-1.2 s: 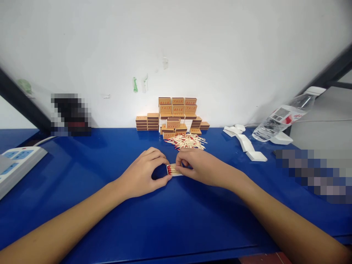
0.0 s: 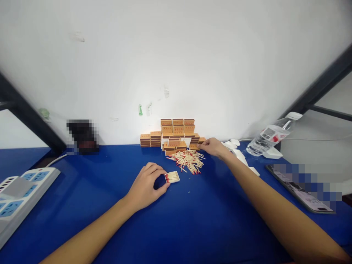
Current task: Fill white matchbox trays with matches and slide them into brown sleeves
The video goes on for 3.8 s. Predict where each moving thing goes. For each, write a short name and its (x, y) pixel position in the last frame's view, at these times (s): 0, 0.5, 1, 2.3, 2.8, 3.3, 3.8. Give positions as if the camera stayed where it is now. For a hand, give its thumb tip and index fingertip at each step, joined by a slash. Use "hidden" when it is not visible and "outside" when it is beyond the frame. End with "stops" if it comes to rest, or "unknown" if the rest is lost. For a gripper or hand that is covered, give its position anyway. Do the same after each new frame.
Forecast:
white matchbox tray with matches: (172, 177) (172, 175) (170, 171) (170, 168) stops
brown matchbox sleeve: (194, 147) (194, 147) (195, 147) (183, 165) stops
left hand: (168, 183)/(169, 176) (168, 180)/(168, 173) (166, 177)/(166, 170) (164, 174)/(166, 163) (163, 176)/(164, 166) (160, 175)/(162, 167) (168, 175)/(167, 165)
right hand: (197, 147)/(205, 151) (199, 145)/(207, 151) (198, 145)/(207, 151) (186, 161)/(191, 169) (184, 163)/(186, 168) stops

